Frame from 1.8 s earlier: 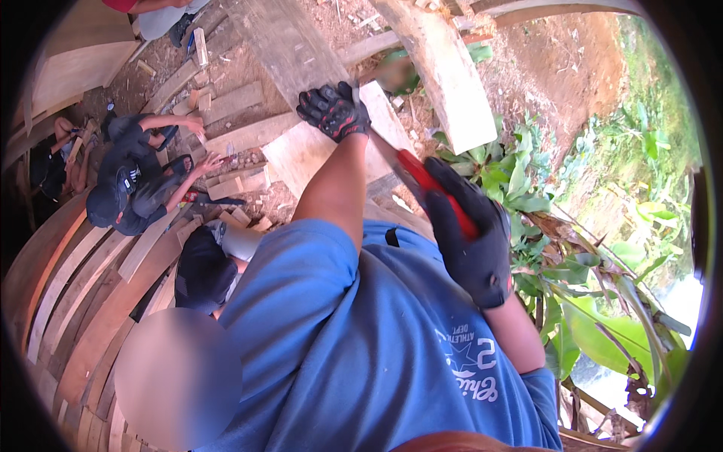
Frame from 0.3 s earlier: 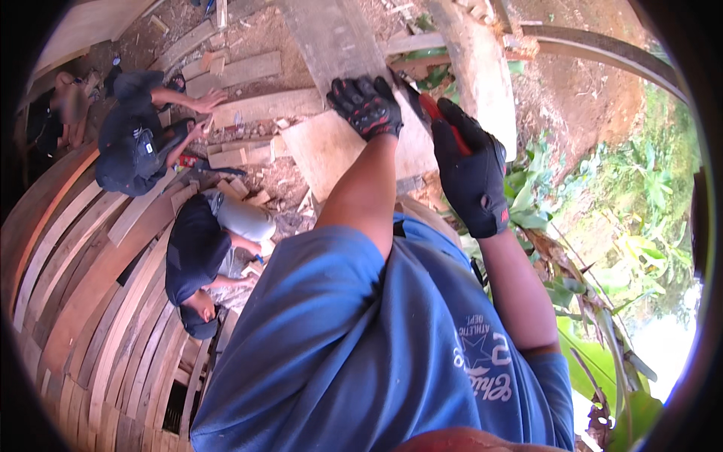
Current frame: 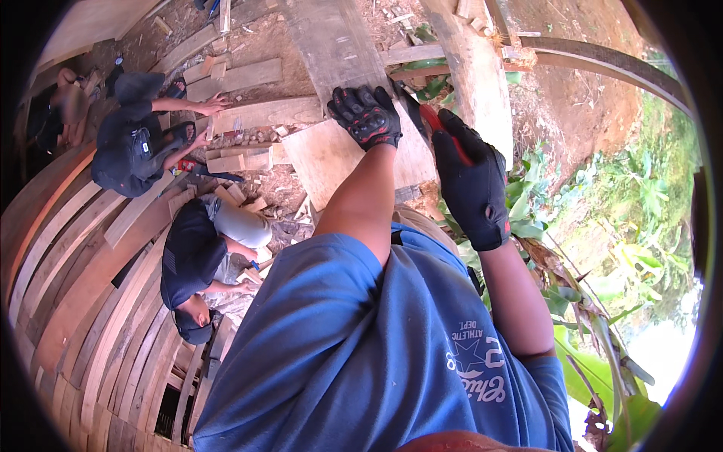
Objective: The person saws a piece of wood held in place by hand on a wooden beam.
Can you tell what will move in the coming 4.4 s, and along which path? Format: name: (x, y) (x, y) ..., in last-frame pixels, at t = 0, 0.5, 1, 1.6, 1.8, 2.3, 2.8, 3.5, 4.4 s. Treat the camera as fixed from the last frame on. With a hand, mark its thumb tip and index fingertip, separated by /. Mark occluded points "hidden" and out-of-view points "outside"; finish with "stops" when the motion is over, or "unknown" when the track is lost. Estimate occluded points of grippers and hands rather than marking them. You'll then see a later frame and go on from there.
hand saw with red handle: (423, 115) (412, 103) (405, 101) (401, 98) (399, 95) (398, 89) (433, 151) (444, 197) (419, 139)
right hand: (440, 135)/(445, 115) (428, 117)/(430, 101) (414, 116)/(417, 104) (410, 109)/(412, 97) (408, 107)/(410, 96) (405, 98)/(407, 88) (449, 188)/(455, 166) (457, 231)/(466, 203) (430, 156)/(434, 139)

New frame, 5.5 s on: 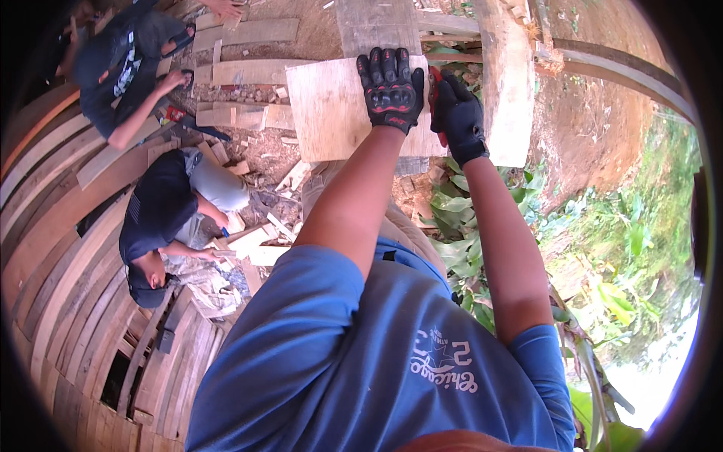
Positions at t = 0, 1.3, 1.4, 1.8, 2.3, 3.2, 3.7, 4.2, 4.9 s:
hand saw with red handle: (435, 81) (441, 92) (435, 81) (466, 140) (483, 194) (491, 170) (471, 156) (451, 128) (432, 100)
right hand: (440, 86)/(438, 78) (444, 75)/(444, 83) (435, 85)/(434, 79) (485, 179)/(488, 155) (505, 257)/(512, 228) (508, 242)/(526, 196) (493, 197)/(499, 176) (463, 154)/(467, 141) (438, 111)/(436, 101)

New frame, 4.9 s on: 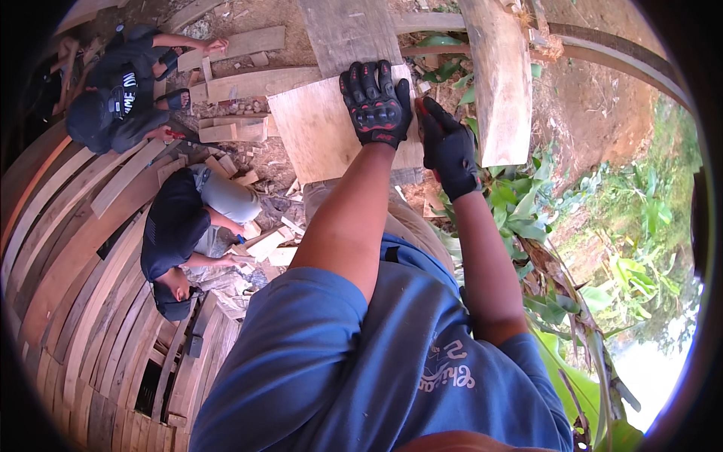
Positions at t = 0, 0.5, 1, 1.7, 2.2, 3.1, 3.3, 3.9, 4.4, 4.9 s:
hand saw with red handle: (420, 107) (454, 83) (482, 193) (466, 245) (461, 229) (463, 234) (458, 229) (454, 203) (420, 130) (424, 132)
left hand: (406, 85)/(385, 63) (405, 84)/(383, 63) (404, 82)/(381, 62) (403, 78)/(381, 59) (405, 79)/(383, 60) (401, 113)/(387, 87) (398, 111)/(384, 88) (395, 110)/(383, 89) (400, 112)/(389, 92) (404, 112)/(390, 89)
right hand: (427, 119)/(426, 106) (472, 91)/(472, 77) (481, 266)/(499, 228) (462, 330)/(484, 297) (466, 290)/(484, 260) (467, 288)/(479, 255) (460, 293)/(474, 263) (457, 261)/(470, 232) (422, 144)/(427, 131) (425, 144)/(433, 131)

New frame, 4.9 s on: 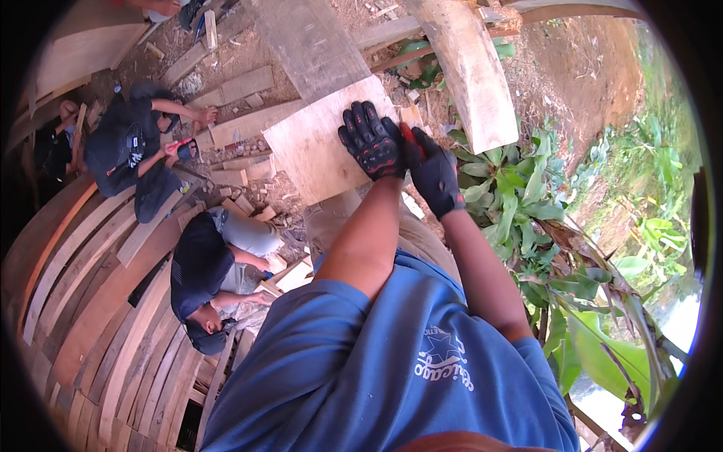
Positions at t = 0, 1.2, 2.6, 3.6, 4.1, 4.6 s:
hand saw with red handle: (406, 132) (463, 213) (437, 180) (449, 198) (457, 206) (448, 202)
left hand: (386, 120)/(367, 102) (392, 119)/(377, 99) (394, 121)/(378, 101) (410, 112)/(381, 82) (398, 100)/(375, 71) (395, 99)/(374, 73)
right hand: (409, 143)/(415, 130) (454, 217)/(459, 194) (436, 191)/(439, 173) (450, 199)/(453, 178) (452, 207)/(456, 182) (462, 204)/(462, 190)

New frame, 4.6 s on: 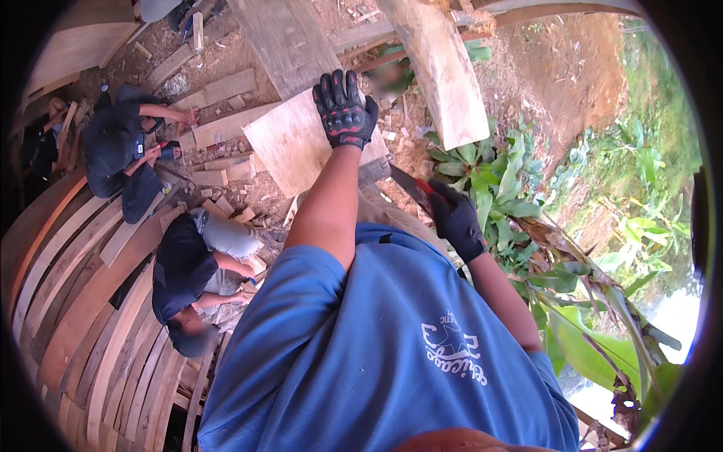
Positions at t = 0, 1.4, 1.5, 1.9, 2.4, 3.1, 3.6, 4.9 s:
hand saw with red handle: (413, 188) (378, 289) (377, 298) (346, 231) (354, 161) (343, 149) stops
light plywood panel: (306, 140) (290, 146) (281, 148) (217, 163) (253, 155) (384, 103) (387, 102) (412, 109)
left hand: (370, 98)/(350, 73) (267, 174)/(272, 170) (261, 176)/(267, 169) (227, 200)/(229, 189) (245, 203)/(247, 194) (355, 133)/(331, 137) (337, 98)/(286, 103) (306, 94)/(277, 82)
right hand: (434, 196)/(434, 184) (435, 241)/(440, 239) (444, 246)/(450, 242) (478, 191)/(472, 184) (385, 177)/(394, 157) (445, 222)/(441, 224) (510, 295)/(513, 301) (447, 123)/(454, 125)

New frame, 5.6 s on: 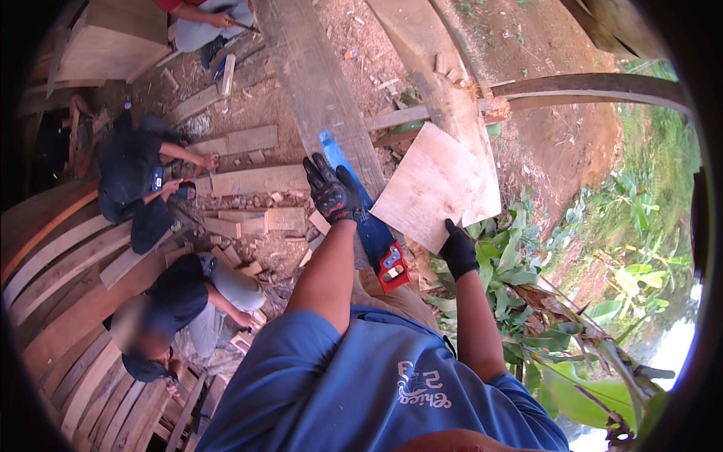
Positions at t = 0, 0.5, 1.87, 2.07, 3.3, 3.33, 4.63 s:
light plywood panel: (428, 188) (426, 214) (374, 360) (341, 342) (337, 278) (340, 272) (302, 227)
left hand: (342, 168)/(316, 153) (334, 176)/(307, 162) (298, 398)/(310, 408) (272, 387)/(278, 362) (281, 277)/(277, 249) (279, 276)/(277, 248) (241, 245)/(247, 235)
right hand: (442, 234)/(448, 223) (439, 261)/(441, 241) (498, 248)/(439, 275) (485, 260)/(425, 279) (385, 317)/(414, 283) (387, 310)/(411, 279) (400, 263)/(396, 254)

